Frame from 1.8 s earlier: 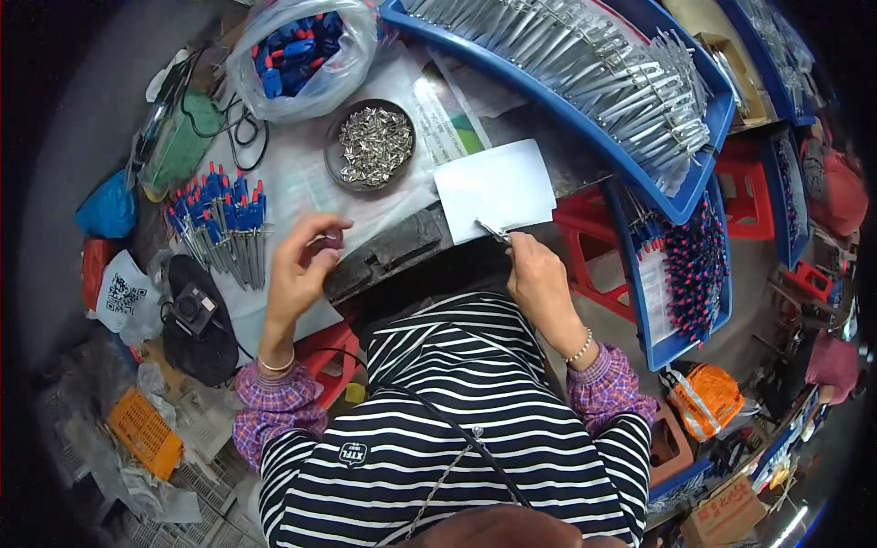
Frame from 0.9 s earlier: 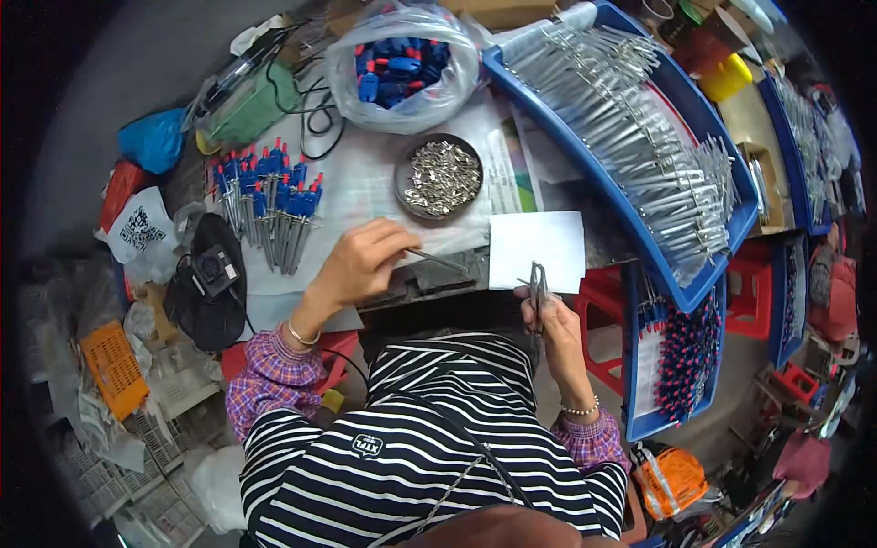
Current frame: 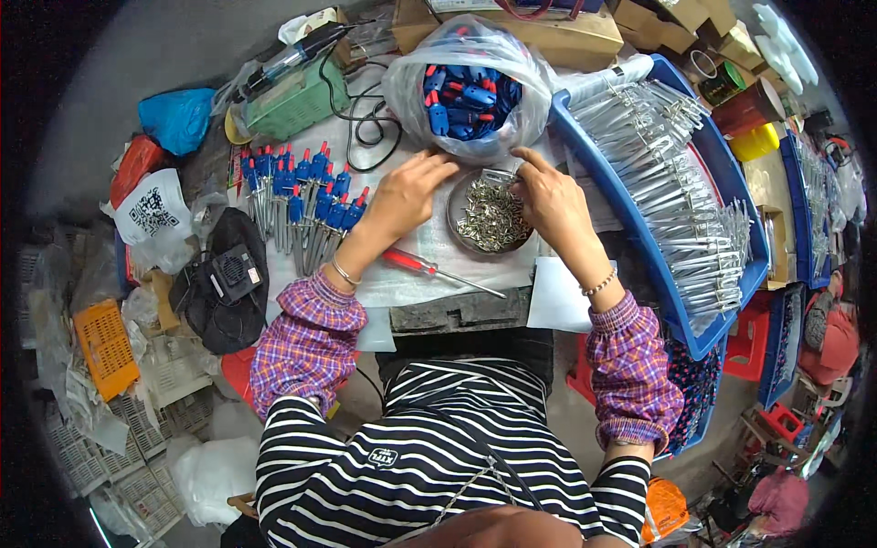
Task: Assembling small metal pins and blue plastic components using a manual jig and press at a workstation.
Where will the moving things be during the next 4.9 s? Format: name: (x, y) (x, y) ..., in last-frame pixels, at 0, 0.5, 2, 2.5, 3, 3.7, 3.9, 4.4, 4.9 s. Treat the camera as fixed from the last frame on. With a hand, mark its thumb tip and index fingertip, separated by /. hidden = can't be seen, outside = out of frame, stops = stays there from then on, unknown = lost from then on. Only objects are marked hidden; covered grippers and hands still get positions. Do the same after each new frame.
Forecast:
metal compass legs: (504, 177) (530, 144) (528, 231) (521, 286) (508, 307) (508, 332) (501, 331) (501, 343) (501, 339)
blue compass head with red tip: hidden hidden (437, 127) (487, 245) (491, 270) (488, 309) (481, 308) (483, 326) (484, 322)
clear plastic bag of blue parts: (469, 90) (467, 92) (471, 109) stops
left hand: (426, 185)/(451, 165) (432, 183)/(449, 166) (441, 132)/(447, 100) (482, 232)/(491, 218) (488, 246)/(496, 249) (477, 322)/(501, 300) (470, 325)/(494, 300) (474, 340)/(488, 318) (474, 332)/(490, 312)
right hand: (520, 186)/(525, 180) (532, 153)/(535, 151) (530, 245)/(530, 240) (521, 292)/(517, 306) (510, 320)/(505, 331) (508, 338)/(509, 355) (500, 335)/(501, 351) (499, 344)/(495, 359) (497, 342)/(493, 357)

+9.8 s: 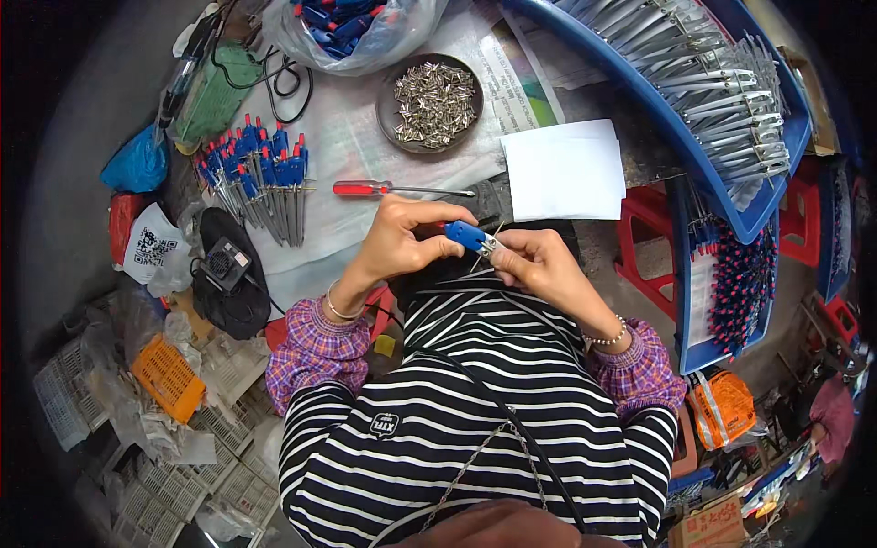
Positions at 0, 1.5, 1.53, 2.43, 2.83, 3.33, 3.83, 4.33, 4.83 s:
blue compass head with red tip: (465, 236) (464, 244) (465, 244) (454, 250) stops
left hand: (460, 247)/(468, 221) (460, 254)/(472, 229) (460, 255)/(471, 230) (450, 264)/(456, 237) stops
right hand: (491, 256)/(494, 270) (490, 267)/(490, 277) (490, 267)/(491, 277) (486, 265)/(479, 265) (486, 263)/(484, 272) stops

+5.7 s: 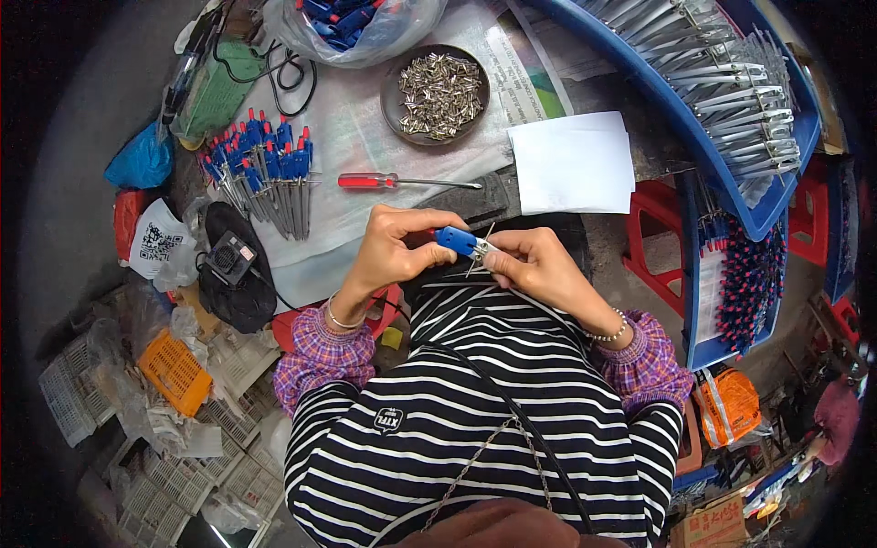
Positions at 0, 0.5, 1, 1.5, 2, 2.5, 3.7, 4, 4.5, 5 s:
metal compass legs: (488, 251) (489, 252) (489, 250) (488, 253) (488, 255) (488, 254) (515, 243) (519, 236) (514, 231) (509, 238)
blue compass head with red tip: (456, 241) (459, 242) (458, 240) (456, 243) (458, 245) (457, 243) (488, 214) stops
small metal pin: hidden hidden hidden hidden hidden hidden hidden (423, 105) (487, 206) (485, 208)
left hand: (457, 255)/(460, 226) (456, 257)/(462, 228) (457, 256)/(461, 225) (454, 260)/(461, 228) (454, 261)/(462, 230) (452, 257)/(460, 228) (419, 100)/(425, 89) (414, 110)/(422, 97) (482, 213)/(482, 199) (478, 213)/(476, 198)
right hand: (487, 259)/(483, 266) (488, 259)/(483, 263) (489, 257)/(482, 259) (487, 260)/(478, 257) (487, 261)/(478, 258) (484, 259)/(483, 267) (509, 247)/(506, 255) (513, 241)/(509, 248) (513, 238)/(507, 242) (509, 246)/(502, 245)

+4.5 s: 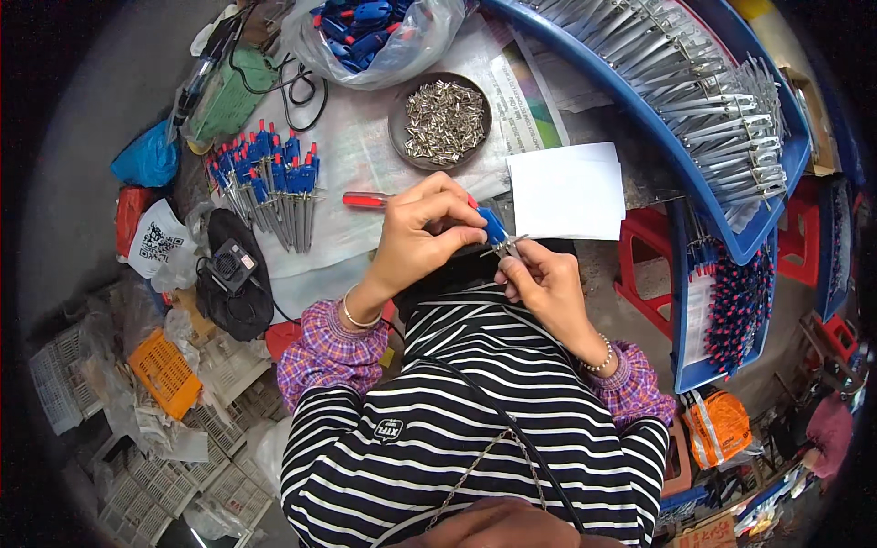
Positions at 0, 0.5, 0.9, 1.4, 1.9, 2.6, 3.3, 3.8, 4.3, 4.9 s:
red-handled screwdriver: (381, 200) (381, 200) (381, 200) (381, 200) (381, 200) (381, 200) (381, 200) (381, 200) (406, 202) (457, 228)
metal compass legs: (508, 255) (503, 261) (505, 261) (522, 261) (519, 259) (522, 252) (512, 255) (508, 259) (551, 257) (538, 250)
blue compass head with red tip: (489, 226) (487, 232) (484, 232) (500, 224) (498, 223) (503, 211) (496, 218) (494, 223) (538, 222) (527, 215)
small metal pin: hidden hidden hidden hidden hidden (452, 165) (491, 219) (487, 224) hidden hidden
left hand: (478, 237)/(479, 224) (474, 236)/(473, 222) (479, 243)/(483, 212) (439, 141)/(436, 123) (427, 129)/(434, 118) (432, 155)/(429, 146) (485, 231)/(480, 217) (488, 234)/(479, 218) (379, 212)/(390, 186) (513, 219)/(512, 211)
right hand: (507, 262)/(501, 266) (503, 269)/(497, 268) (505, 270)/(498, 268) (518, 263)/(515, 277) (514, 262)/(509, 270) (515, 252)/(505, 255) (507, 260)/(496, 260) (507, 263)/(498, 274) (546, 260)/(533, 261) (533, 250)/(521, 252)

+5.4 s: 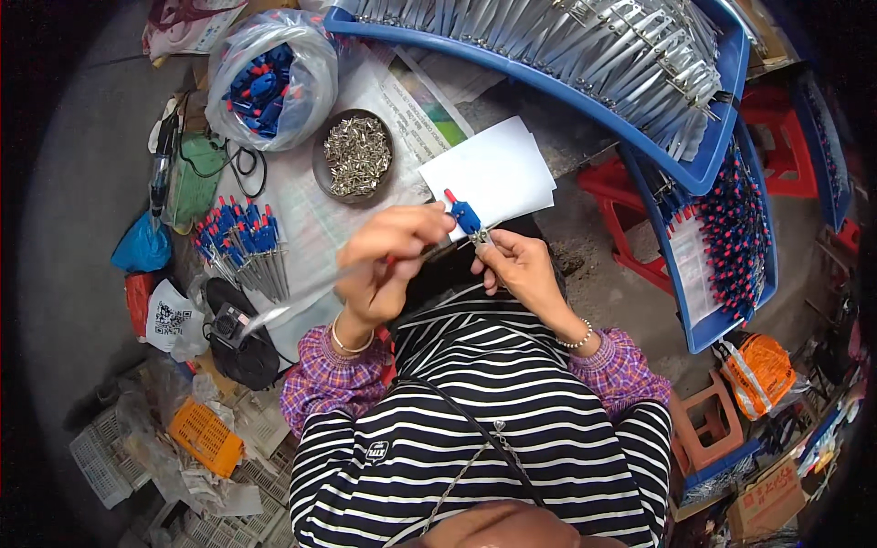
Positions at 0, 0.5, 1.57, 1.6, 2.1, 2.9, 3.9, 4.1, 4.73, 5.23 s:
red-handled screwdriver: (359, 271) (387, 215) (342, 224) stops
metal compass legs: (484, 244) (483, 243) (441, 273) (436, 271) (240, 261) hidden hidden hidden hidden hidden
blue compass head with red tip: (465, 216) (464, 217) (411, 237) (409, 241) (233, 233) hidden hidden hidden hidden hidden
left hand: (431, 245)/(430, 234) (429, 219)/(432, 207) (399, 266)/(395, 231) (416, 271)/(414, 233) (243, 245)/(232, 226) (236, 110)/(233, 91) (236, 141)/(233, 123) (237, 144)/(233, 125) (236, 149)/(231, 132) (238, 151)/(232, 132)
right hand: (480, 247)/(471, 251) (479, 249)/(470, 253) (434, 276)/(423, 234) (430, 277)/(420, 229) (429, 295)/(410, 274) (347, 69)/(321, 58) (733, 22)/(726, 9) (692, 3)/outside (697, 16)/(697, 20) (709, 14)/(713, 17)

